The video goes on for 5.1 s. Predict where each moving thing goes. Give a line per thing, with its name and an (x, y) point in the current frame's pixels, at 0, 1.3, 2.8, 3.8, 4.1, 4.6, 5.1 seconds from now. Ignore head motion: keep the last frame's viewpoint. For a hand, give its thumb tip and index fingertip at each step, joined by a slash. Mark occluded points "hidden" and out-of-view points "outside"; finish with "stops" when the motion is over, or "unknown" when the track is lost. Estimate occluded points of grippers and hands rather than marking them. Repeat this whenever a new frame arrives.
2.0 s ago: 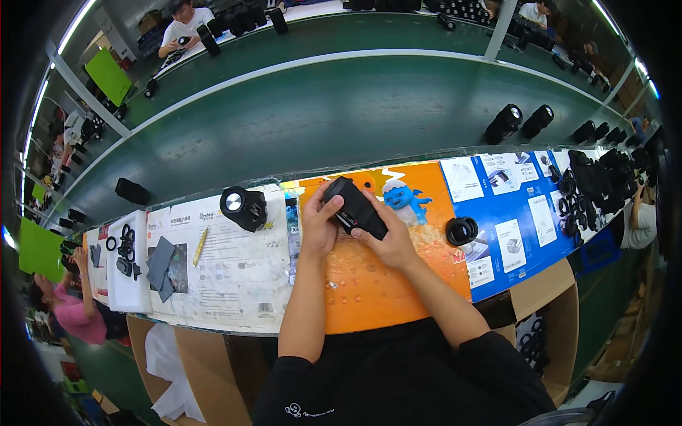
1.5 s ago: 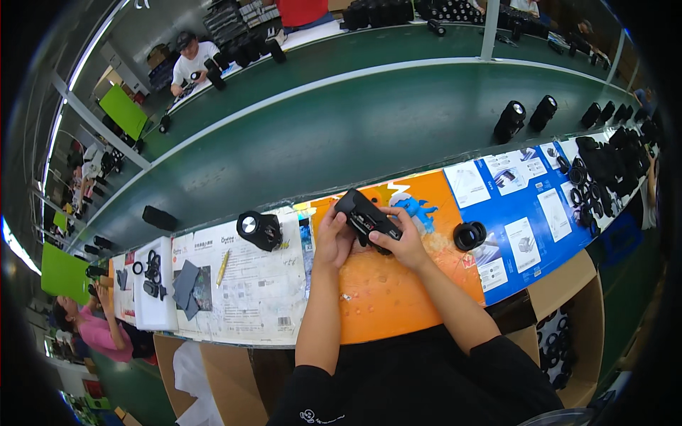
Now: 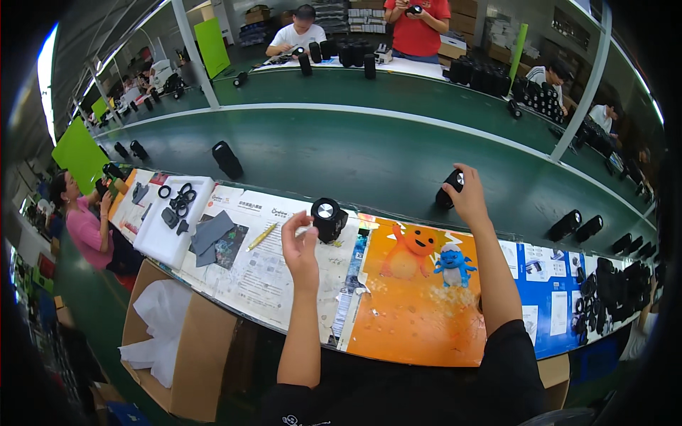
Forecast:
black cylindrical speaker: (451, 189) (520, 204) stops
black cylindrical speaker: (328, 219) (379, 242) (399, 248) (395, 247) (392, 250) (404, 252) (415, 259)
black end cap ring: (494, 299) (494, 299) (494, 299) (472, 286) (444, 281) (442, 261) (426, 239)
left hand: (314, 226)/(304, 212) (361, 225)/(370, 211) (400, 243)/(403, 226) (384, 224)/(396, 223) (375, 221)/(399, 224) (409, 242)/(411, 231) (428, 266)/(422, 240)
right hand: (445, 184)/(456, 165) (382, 274)/(405, 237) (394, 276)/(418, 243) (475, 287)/(471, 278) (447, 282)/(448, 273) (443, 273)/(447, 265) (434, 245)/(431, 243)

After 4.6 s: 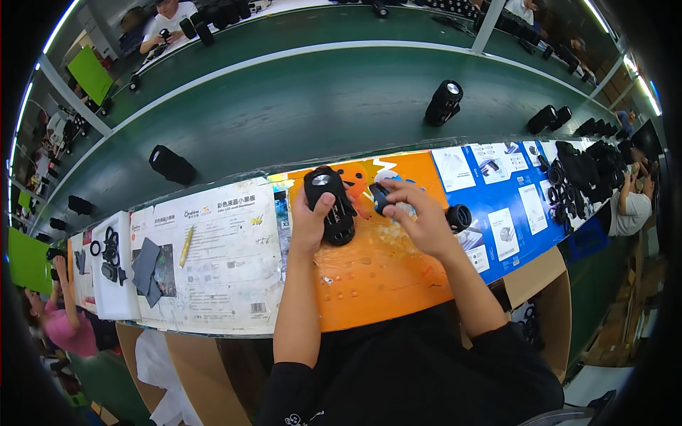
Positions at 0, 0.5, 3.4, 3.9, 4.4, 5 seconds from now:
black cylindrical speaker: (330, 206) (326, 216) (295, 220) (299, 220) (308, 220) (332, 211)
black end cap ring: (380, 198) (347, 184) (315, 173) (317, 172) (321, 174) (294, 192)
left hand: (331, 193)/(333, 176) (365, 211)/(350, 181) (308, 176)/(317, 170) (309, 175)/(317, 169) (319, 182)/(319, 169) (314, 196)/(303, 178)
right hand: (387, 212)/(389, 200) (360, 186)/(358, 184) unknown

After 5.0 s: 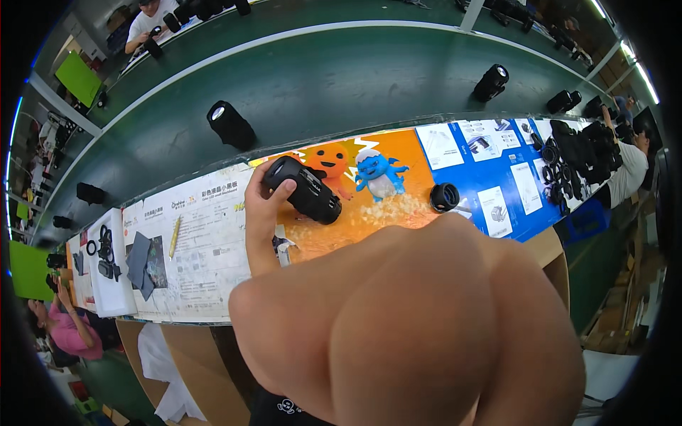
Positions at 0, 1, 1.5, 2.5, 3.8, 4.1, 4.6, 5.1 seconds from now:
black cylindrical speaker: (304, 190) (358, 89) (363, 85) (445, 85) stops
black cylindrical speaker: (231, 126) (231, 126) (267, 114) (303, 185) (305, 190) (309, 187) stops
left hand: (301, 177)/(291, 158) (298, 144)/(257, 125) (278, 113)/(244, 92) (285, 176)/(285, 149) (296, 193)/(298, 159) (303, 190)/(301, 157) (304, 187)/(304, 158) (302, 183)/(305, 157)
right hand: (167, 283)/(187, 284) (359, 85)/(360, 65) (365, 90)/(356, 65) (321, 209)/(321, 179) (319, 225)/(319, 182) (321, 223)/(320, 184) (322, 220)/(322, 182) (322, 218)/(325, 181)

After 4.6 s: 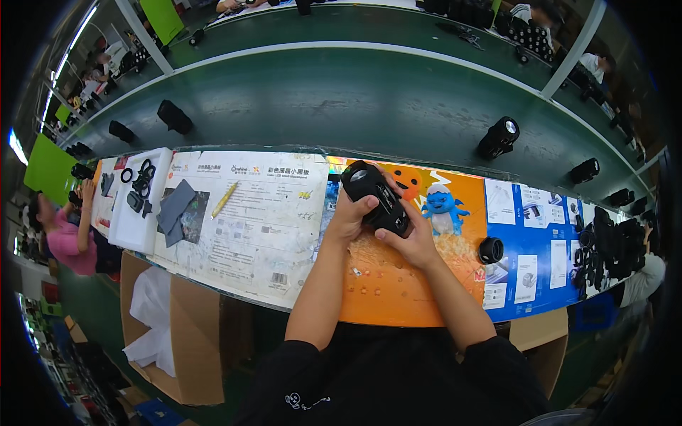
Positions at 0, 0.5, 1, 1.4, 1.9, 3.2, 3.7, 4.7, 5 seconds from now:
black cylindrical speaker: (375, 198) (379, 201) (380, 203) (377, 202) (392, 210) (399, 213) (402, 216) (380, 203) (379, 203)
black end cap ring: (491, 250) (491, 250) (498, 250) (490, 241) (432, 193) (408, 194) (395, 186) (376, 173) (373, 171)
left hand: (378, 200)/(380, 172) (376, 195)/(380, 172) (374, 194)/(378, 173) (362, 179)/(383, 163) (407, 214)/(402, 184) (418, 219)/(411, 182) (421, 218)/(409, 187) (362, 177)/(382, 171) (367, 178)/(376, 168)
right hand: (377, 235)/(385, 200) (377, 233)/(387, 200) (483, 242)/(490, 235) (481, 243)/(485, 239) (437, 197)/(431, 190) (422, 211)/(402, 196) (377, 164)/(371, 179) (553, 412)/(506, 405) (550, 407)/(502, 401)

